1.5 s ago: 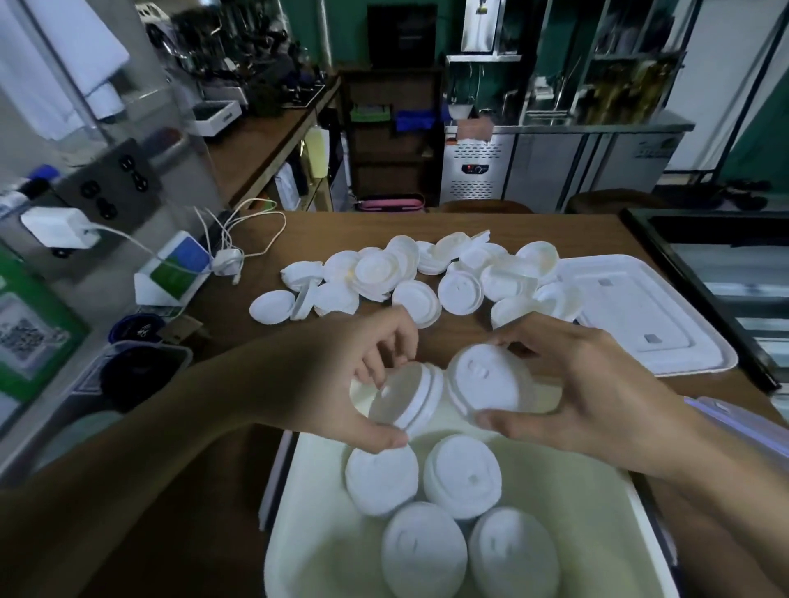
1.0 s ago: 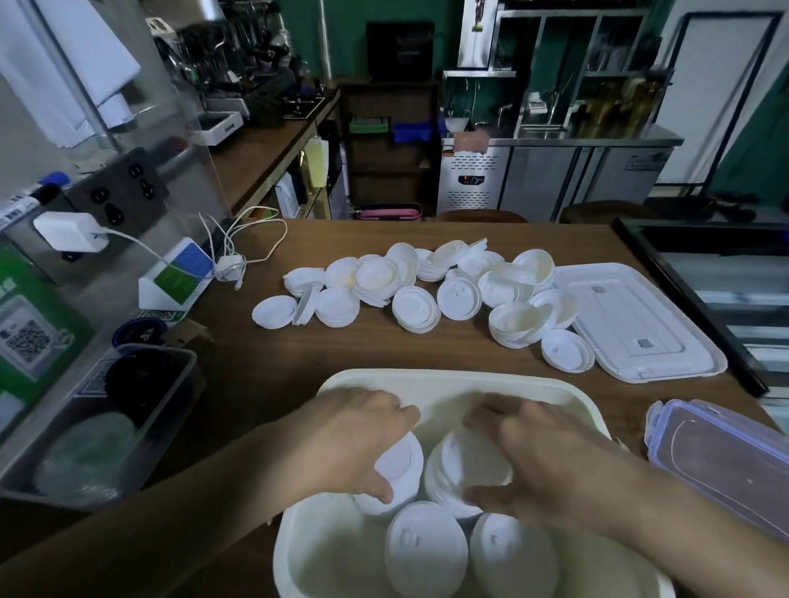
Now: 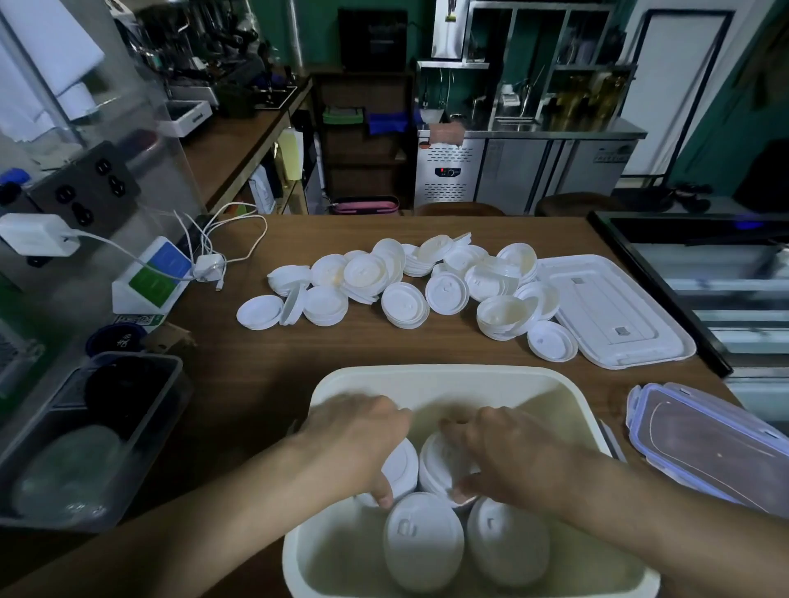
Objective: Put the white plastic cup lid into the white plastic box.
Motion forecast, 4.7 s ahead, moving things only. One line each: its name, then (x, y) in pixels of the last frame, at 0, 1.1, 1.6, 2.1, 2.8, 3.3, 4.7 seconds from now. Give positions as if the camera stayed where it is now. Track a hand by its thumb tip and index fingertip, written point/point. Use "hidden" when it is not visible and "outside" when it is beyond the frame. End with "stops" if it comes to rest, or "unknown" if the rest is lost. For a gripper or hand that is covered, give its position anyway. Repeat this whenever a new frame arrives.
white plastic cup lid: (394, 470) (357, 471) (357, 471) (357, 471) (357, 471) (357, 471) hidden
white plastic cup lid: (449, 462) (433, 474) (433, 474) (433, 474) (433, 474) (433, 474) hidden
white plastic cup lid: hidden hidden hidden (409, 316) (402, 320) (396, 326) (361, 471)
white plastic cup lid: (404, 305) (404, 305) (404, 303) (430, 287) (464, 319) (427, 328) (421, 466)
left hand: (387, 496)/(383, 440) (348, 331)/(344, 315) (384, 332)/(381, 300) (402, 324)/(398, 299) (403, 332)/(399, 304) (399, 360)/(413, 272) (343, 508)/(350, 444)
right hand: (452, 484)/(443, 424) (406, 331)/(404, 306) (394, 323)/(405, 282) (416, 307)/(427, 269) (452, 346)/(457, 294) (417, 363)/(415, 285) (400, 507)/(404, 430)

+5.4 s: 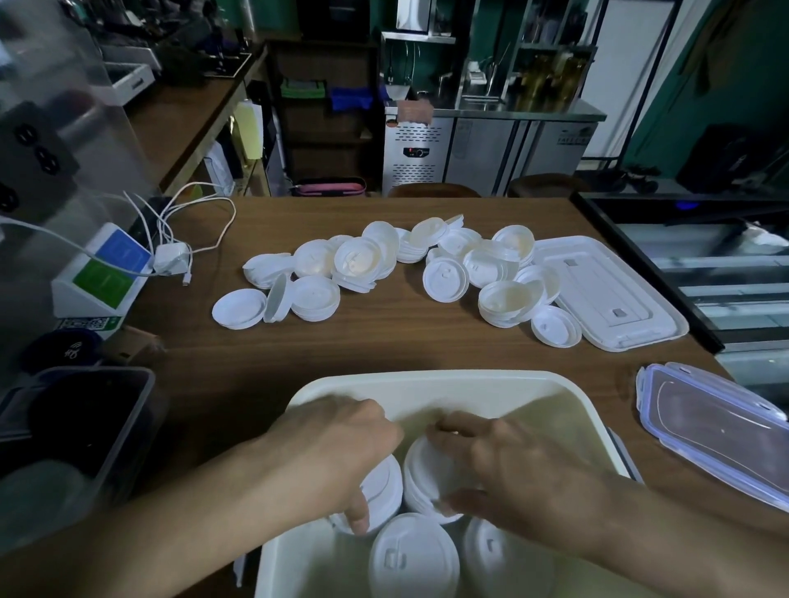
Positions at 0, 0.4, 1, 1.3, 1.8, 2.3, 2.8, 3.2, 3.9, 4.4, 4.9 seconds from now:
white plastic cup lid: (279, 297) (279, 297) (284, 299) (286, 299) (290, 300) (304, 299) (356, 298) (388, 393) (373, 483) stops
white plastic cup lid: (356, 258) (356, 258) (356, 258) (356, 258) (353, 260) (353, 274) (412, 282) (471, 403) (448, 466) (441, 464) (441, 467)
left hand: (357, 518)/(369, 456) (363, 523)/(363, 465) (377, 346)/(364, 319) (320, 300)/(304, 258) (285, 326)/(291, 270) (320, 328)/(308, 279) (366, 335)/(372, 264) (396, 444)/(418, 358) (362, 502)/(354, 462) (370, 510)/(347, 470) (364, 511)/(348, 466)
right hand: (437, 493)/(421, 419) (431, 501)/(425, 427) (402, 352)/(402, 316) (373, 301)/(366, 258) (353, 291)/(348, 266) (360, 285)/(366, 273) (438, 277)/(419, 259) (497, 379)/(479, 371) (465, 440)/(469, 435) (448, 507)/(430, 431) (454, 517)/(447, 443)

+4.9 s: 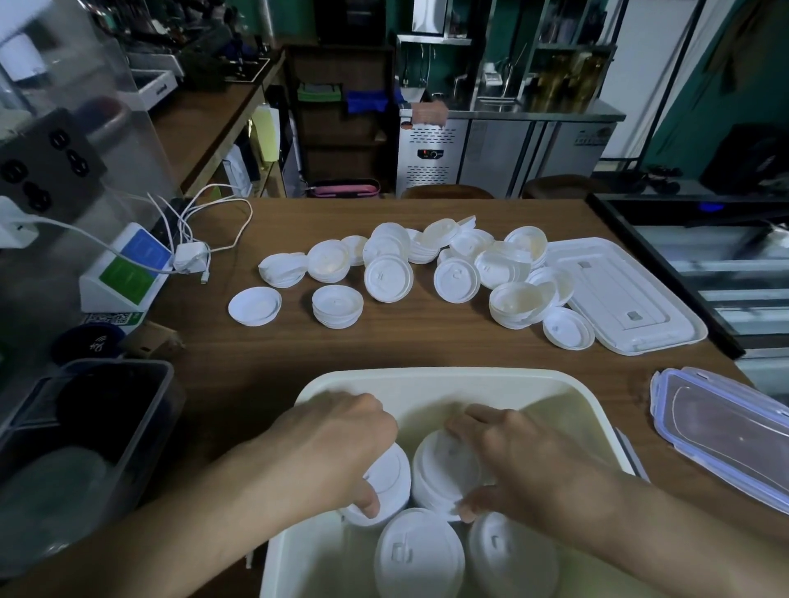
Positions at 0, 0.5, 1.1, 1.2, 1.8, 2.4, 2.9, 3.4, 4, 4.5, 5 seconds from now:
white plastic cup lid: (382, 481) (382, 479) (373, 459) stops
white plastic cup lid: (337, 303) (337, 303) (337, 303) (337, 303) (338, 301) (342, 304) (350, 287) (412, 345) (430, 470) (426, 550) (424, 562)
white plastic cup lid: (388, 279) (388, 279) (388, 279) (388, 279) (387, 278) (394, 286) (414, 271) (466, 320) (528, 435) (523, 534) (509, 542)
left hand: (371, 505)/(357, 461) (381, 505)/(355, 465) (387, 353)/(375, 325) (371, 319)/(361, 289) (355, 319)/(319, 292) (353, 320)/(321, 314) (364, 314)/(353, 264) (433, 399)/(437, 294) (448, 556)/(485, 426) outside/(460, 527) (410, 592)/(454, 527)
right hand: (460, 514)/(455, 442) (448, 501)/(451, 404) (425, 361)/(439, 329) (420, 341)/(429, 304) (399, 307)/(385, 242) (395, 314)/(393, 264) (414, 305)/(408, 253) (457, 375)/(459, 284) (529, 512)/(502, 390) (551, 597)/(536, 507) (519, 592)/(514, 503)

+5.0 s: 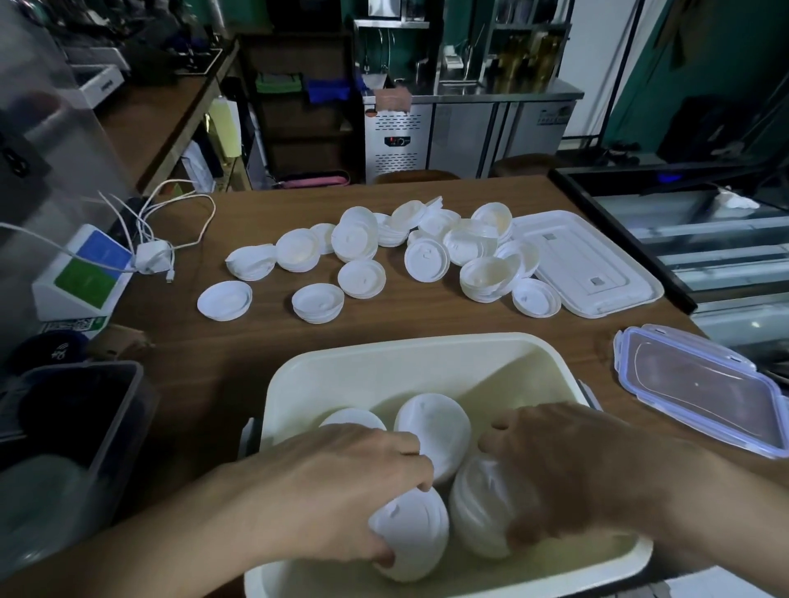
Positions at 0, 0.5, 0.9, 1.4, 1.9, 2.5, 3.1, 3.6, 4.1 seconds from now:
white plastic cup lid: (411, 528) (419, 536) (423, 527) (415, 509) stops
white plastic cup lid: (318, 302) (318, 302) (318, 302) (318, 302) (322, 300) (325, 298) (325, 279) (377, 328) (397, 464)
white plastic cup lid: (361, 277) (361, 277) (361, 277) (361, 277) (361, 277) (360, 275) (380, 249) (463, 330) (521, 435)
left hand: (395, 552)/(434, 489) (377, 533)/(392, 508) (390, 521)/(404, 490) (426, 486)/(433, 430) (345, 296)/(343, 278) (344, 312)/(312, 305) (333, 286)/(315, 251) (387, 375)/(393, 276) (409, 499)/(466, 422)
right hand: (498, 540)/(491, 461) (491, 532)/(475, 467) (491, 524)/(473, 452) (469, 479)/(476, 419) (404, 293)/(411, 272) (357, 301)/(367, 261) (376, 277)/(376, 223) (465, 381)/(450, 281) (520, 489)/(476, 384)

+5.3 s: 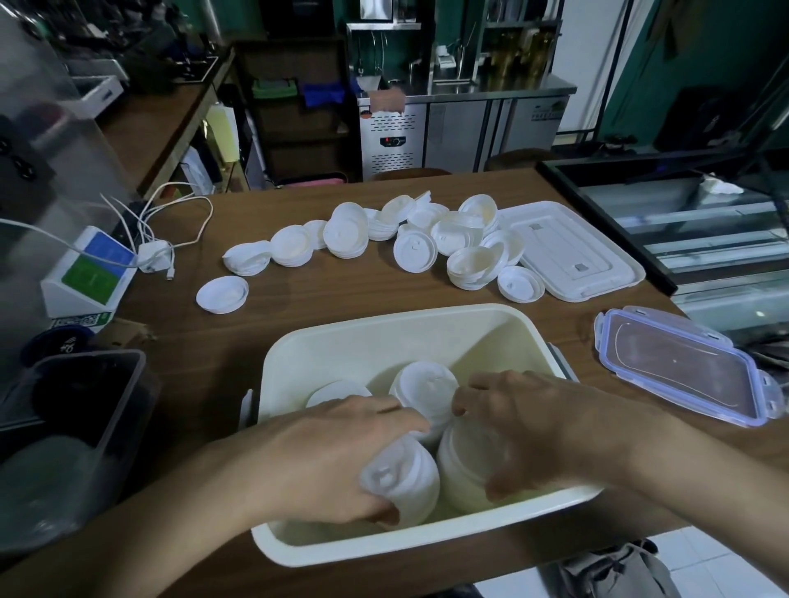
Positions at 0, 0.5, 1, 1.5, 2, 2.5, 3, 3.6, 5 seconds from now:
white plastic cup lid: (399, 476) (408, 491) (409, 494) (405, 485) stops
white plastic cup lid: (345, 237) (345, 237) (345, 237) (345, 237) (345, 237) (347, 229) (360, 251) (355, 264) (350, 255)
white plastic cup lid: (414, 250) (414, 250) (414, 250) (414, 250) (414, 250) (410, 250) (407, 259) (407, 276) (397, 254)
white plastic cup lid: hidden hidden hidden hidden (341, 203) (352, 211) (369, 238) (365, 252) hidden
left hand: (400, 489)/(443, 423) (391, 497)/(417, 473) (395, 496)/(419, 470) (387, 383)/(393, 352) (341, 270)/(340, 252) (366, 245)/(335, 207) (372, 268)/(351, 235) (373, 274)/(351, 252) (369, 284)/(367, 214)
right hand: (482, 492)/(448, 415) (480, 494)/(449, 424) (475, 495)/(442, 424) (426, 390)/(422, 351) (402, 264)/(397, 225) (408, 276)/(406, 220) (397, 286)/(400, 237) (399, 302)/(400, 249) (397, 292)/(393, 236)

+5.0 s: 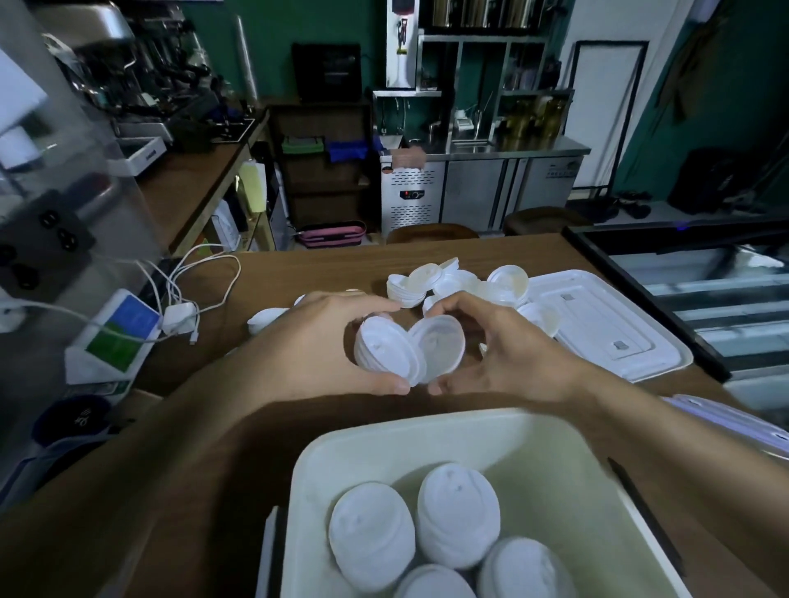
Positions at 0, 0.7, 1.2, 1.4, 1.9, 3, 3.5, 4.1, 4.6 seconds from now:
white plastic cup lid: (388, 350) (376, 519) (393, 536) (395, 534) (386, 537) (388, 552) (385, 549) (375, 533) (375, 533)
white plastic cup lid: (436, 346) (479, 471) (462, 507) (463, 510) (460, 511) (456, 514) (456, 512) stops
left hand: (413, 392)/(407, 306) (385, 549)/(425, 455) (396, 580)/(413, 493) (399, 572)/(405, 497) (397, 585)/(386, 491) (376, 551)/(389, 509) (373, 556)/(398, 506) (357, 394)/(363, 377) (383, 370)/(352, 331)
right hand: (437, 392)/(433, 328) (489, 539)/(468, 430) (466, 549)/(448, 461) (464, 555)/(448, 473) (459, 553)/(447, 467) (458, 550)/(437, 475) (457, 550)/(443, 470) (435, 428)/(443, 395) (410, 378)/(395, 332)

